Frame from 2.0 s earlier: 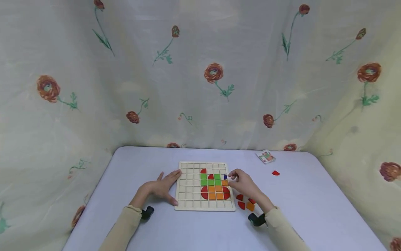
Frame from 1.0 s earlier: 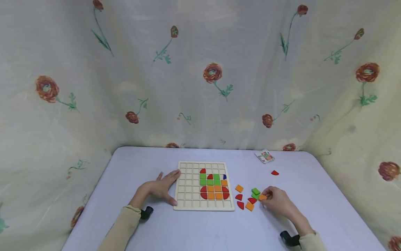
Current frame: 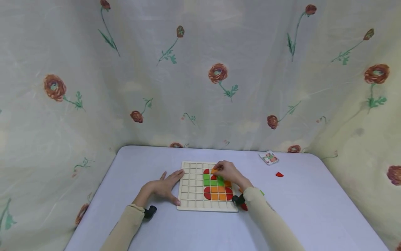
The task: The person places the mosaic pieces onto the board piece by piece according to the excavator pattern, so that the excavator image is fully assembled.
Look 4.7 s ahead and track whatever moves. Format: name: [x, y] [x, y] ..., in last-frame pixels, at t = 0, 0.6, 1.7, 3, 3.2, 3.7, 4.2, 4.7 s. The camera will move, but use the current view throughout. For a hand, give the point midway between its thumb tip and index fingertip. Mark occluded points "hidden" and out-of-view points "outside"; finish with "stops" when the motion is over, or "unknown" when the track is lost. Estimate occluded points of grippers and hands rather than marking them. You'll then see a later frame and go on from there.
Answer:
red quarter-circle tile: [279, 174] [279, 174] [283, 175] [268, 174] [265, 175] [235, 170] [222, 170] [219, 172]
right hand: [217, 168] [217, 166] [280, 173] [265, 173] [262, 173] [235, 168] [222, 168] [221, 168]

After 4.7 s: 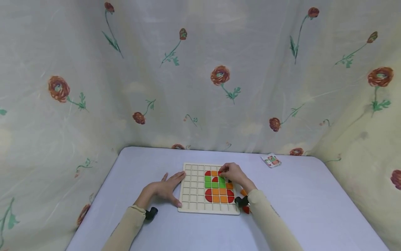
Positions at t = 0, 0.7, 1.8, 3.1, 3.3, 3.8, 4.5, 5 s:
orange square tile: [244, 192] [244, 192] [217, 180] [201, 178] stops
right hand: [222, 170] [245, 182] [220, 178] [204, 175] [204, 175] [236, 181] [261, 190] [255, 188]

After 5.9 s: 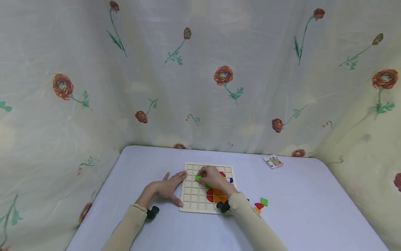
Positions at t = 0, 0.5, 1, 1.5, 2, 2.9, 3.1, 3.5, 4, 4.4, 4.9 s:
red quarter-circle tile: [245, 202] [245, 202] [245, 202] [245, 202] [245, 202] [241, 193] [229, 187] [196, 178] [189, 177] stops
right hand: [202, 175] [199, 174] [205, 173] [238, 188] [247, 197] [242, 189] [231, 184] [201, 175] [193, 173] [193, 174] [203, 178]

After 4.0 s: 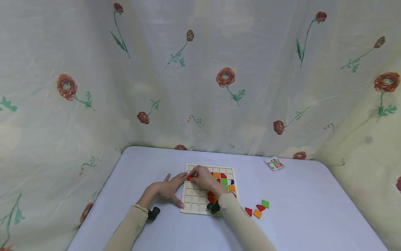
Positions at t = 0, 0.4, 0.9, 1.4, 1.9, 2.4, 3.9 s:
green square tile: [265, 204] [265, 204] [265, 204] [265, 203] [266, 203] [263, 201] [189, 184]
right hand: [195, 174] [194, 175] [204, 179] [246, 195] [268, 198] [263, 197] [195, 180]

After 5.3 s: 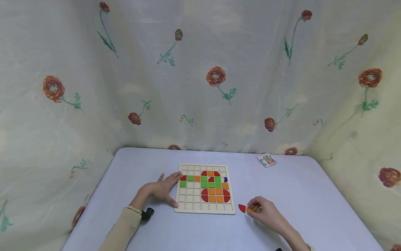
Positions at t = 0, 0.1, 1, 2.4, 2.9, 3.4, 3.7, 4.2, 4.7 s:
orange square tile: [251, 209] [251, 209] [228, 198] [182, 191] stops
red quarter-circle tile: [242, 208] [242, 208] [242, 208] [242, 208] [241, 208] [241, 207] [241, 208] [224, 201] [184, 199]
right hand: [248, 203] [251, 205] [230, 194] [187, 187] [208, 191] [236, 202] [242, 204] [224, 197] [188, 196]

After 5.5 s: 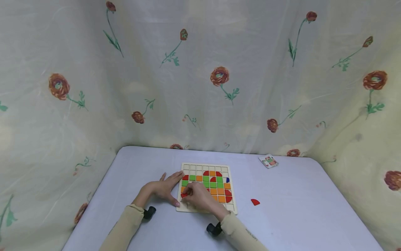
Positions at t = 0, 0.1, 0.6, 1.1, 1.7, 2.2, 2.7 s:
red quarter-circle tile: [255, 202] [255, 202] [255, 201] [256, 200] [252, 199] [249, 200] [214, 196]
right hand: [188, 191] [190, 191] [234, 192] [255, 196] [254, 192] [249, 196] [216, 193]

